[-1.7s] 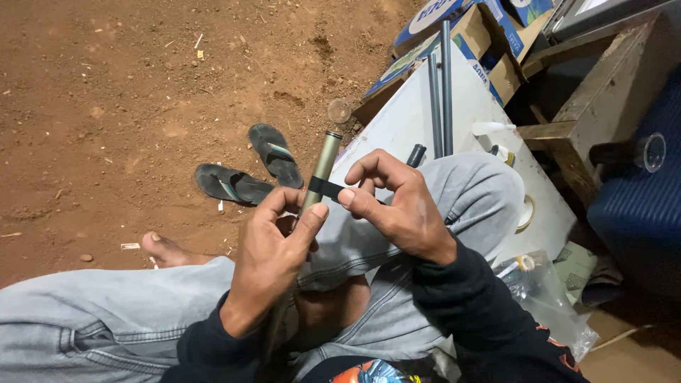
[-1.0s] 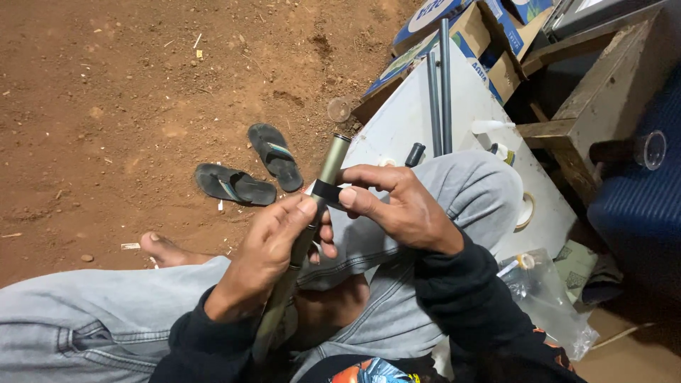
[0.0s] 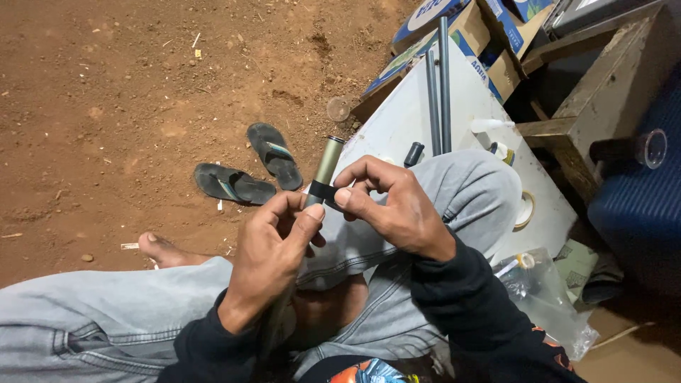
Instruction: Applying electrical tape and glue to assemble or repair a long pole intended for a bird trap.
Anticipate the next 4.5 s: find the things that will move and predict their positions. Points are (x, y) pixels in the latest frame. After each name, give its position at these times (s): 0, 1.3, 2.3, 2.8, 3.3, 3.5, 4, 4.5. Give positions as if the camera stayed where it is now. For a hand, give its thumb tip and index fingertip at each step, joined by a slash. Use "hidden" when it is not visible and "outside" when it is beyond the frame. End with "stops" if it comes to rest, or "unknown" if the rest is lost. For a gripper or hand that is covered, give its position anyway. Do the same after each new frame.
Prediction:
olive green telescopic pole: (298, 243) (338, 274) (340, 284) stops
black electrical tape roll: (347, 200) (404, 249) (389, 251) (389, 254) (391, 254) stops
green-handled scissors: hidden (499, 244) (499, 244) (515, 248) (528, 252) (533, 253) (381, 327) (371, 319)
left hand: (319, 212)/(321, 212) (367, 235)/(365, 229) (370, 243)/(369, 245) stops
right hand: (338, 198)/(338, 188) (398, 265)/(402, 236) (505, 228)/(507, 221) (473, 229)/(478, 223) (481, 229)/(480, 219) (529, 268)/(521, 240) (395, 367)/(351, 329) (381, 351)/(345, 313)

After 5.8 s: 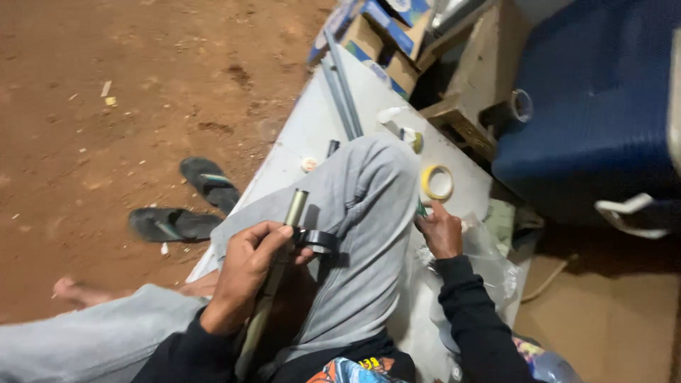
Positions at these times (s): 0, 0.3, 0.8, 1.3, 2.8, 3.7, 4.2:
olive green telescopic pole: (272, 283) (264, 285) (272, 282) (252, 284) (251, 283) (246, 297) (243, 296)
black electrical tape roll: (320, 242) (316, 241) (324, 242) (440, 174) hidden hidden hidden
left hand: (286, 229)/(294, 241) (279, 227)/(288, 239) (283, 227)/(299, 237) (262, 221)/(284, 229) (203, 211)/(261, 194) (194, 209)/(254, 198) (189, 208)/(253, 199)
right hand: (418, 215)/(426, 205) (420, 206)/(420, 202) (329, 257)/(332, 225) (445, 171)/(452, 165) (275, 216)/(263, 215) (260, 251)/(255, 247) (258, 244)/(240, 238)

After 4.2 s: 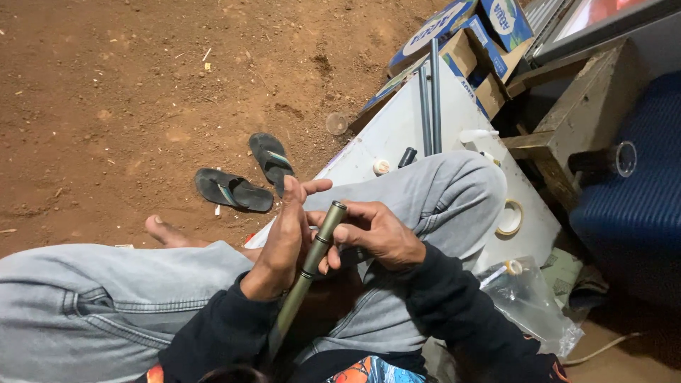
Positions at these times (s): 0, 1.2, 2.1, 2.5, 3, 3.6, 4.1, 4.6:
olive green telescopic pole: (306, 276) (308, 275) (310, 274) (305, 272) (288, 258) (283, 239) stops
left hand: (284, 181)/(328, 186) (285, 183)/(330, 190) (285, 186)/(324, 197) (299, 195)/(319, 195) (302, 205)/(311, 209) (286, 192)/(306, 199) (291, 196)/(308, 202) (287, 193)/(312, 202)
right hand: (336, 231)/(313, 220) (346, 217)/(328, 218) (345, 223)/(316, 219) (349, 212)/(327, 198) (342, 154)/(326, 141) (323, 187)/(308, 162) (319, 200)/(305, 172) (324, 196)/(308, 173)

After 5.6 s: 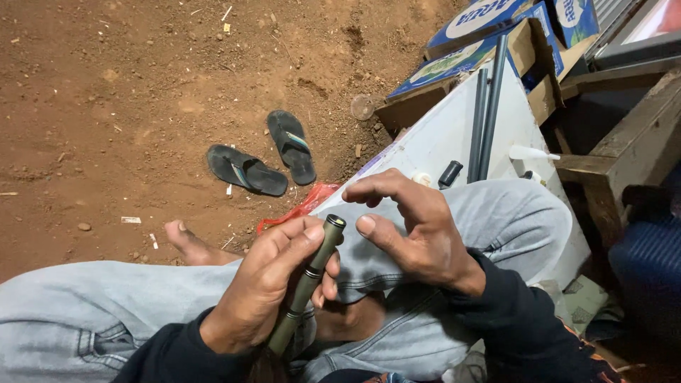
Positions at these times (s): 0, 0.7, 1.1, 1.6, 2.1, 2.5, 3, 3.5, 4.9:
olive green telescopic pole: (305, 287) (300, 286) (303, 289) (305, 288) (304, 286) (301, 284) (293, 273) (243, 218) (284, 306)
small white glue bottle: (528, 153) (528, 153) (528, 153) (528, 153) (528, 153) (528, 153) (528, 153) (528, 153) (659, 157)
left hand: (315, 231)/(330, 242) (308, 226)/(341, 238) (317, 229)/(340, 240) (320, 235)/(338, 234) (319, 234)/(330, 224) (327, 245)/(328, 206) (315, 221)/(322, 197) (250, 188)/(258, 178) (300, 216)/(303, 202)
right hand: (364, 224)/(355, 192) (354, 238)/(349, 228) (343, 244)/(337, 226) (341, 255)/(337, 221) (340, 250)/(335, 219) (342, 251)/(339, 220) (383, 224)/(377, 181) outside/(668, 249) (623, 150)/(636, 126)

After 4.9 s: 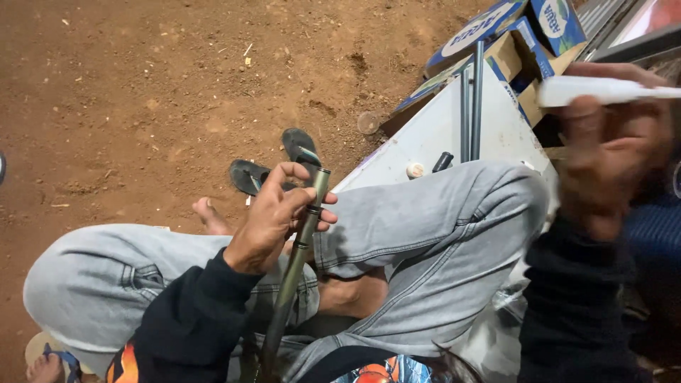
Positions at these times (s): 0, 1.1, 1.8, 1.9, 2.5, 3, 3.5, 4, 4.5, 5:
olive green telescopic pole: (295, 268) (269, 250) (274, 226) (272, 220) (271, 223) (277, 255) (296, 225) (289, 194) stops
small white glue bottle: (591, 91) (360, 174) (376, 173) (442, 153) (552, 148) (613, 146) (425, 57) (365, 95) (343, 103) (337, 102)
tiny white glue cap: (671, 93) (306, 185) hidden hidden hidden hidden hidden hidden hidden hidden
left hand: (308, 187)/(310, 178) (309, 194)/(310, 179) (297, 196)/(303, 185) (287, 189)/(298, 174) (289, 171)/(286, 166) (287, 178)/(289, 172) (298, 149)/(317, 154) (294, 150)/(310, 157) (304, 152)/(315, 154) (308, 153)/(312, 155)
right hand: (573, 99)/(585, 82) (342, 196)/(337, 183) (347, 192)/(338, 181) (404, 161)/(395, 152) (499, 171)/(505, 169) (574, 157)/(589, 146) (407, 103)/(409, 55) (369, 138)/(371, 104) (352, 144)/(356, 108) (347, 144)/(350, 108)

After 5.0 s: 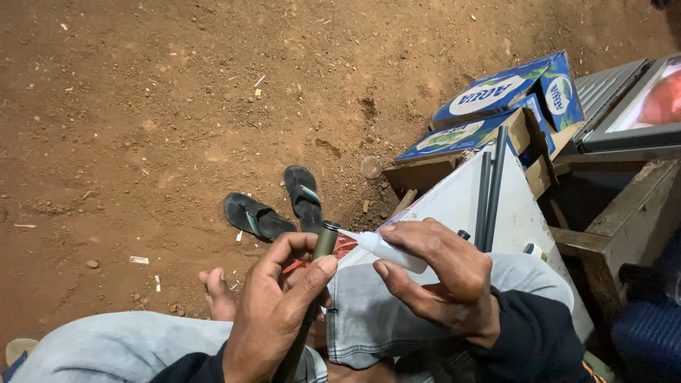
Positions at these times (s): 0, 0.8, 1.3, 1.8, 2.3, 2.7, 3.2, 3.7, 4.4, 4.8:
left hand: (331, 261)/(331, 251) (332, 262)/(331, 248) (330, 259)/(335, 250) (321, 254)/(337, 245) (326, 256)/(339, 248) (330, 258)/(337, 248) (331, 259)/(332, 245) (319, 251)/(335, 243) (322, 253)/(329, 243) (324, 255)/(331, 246)

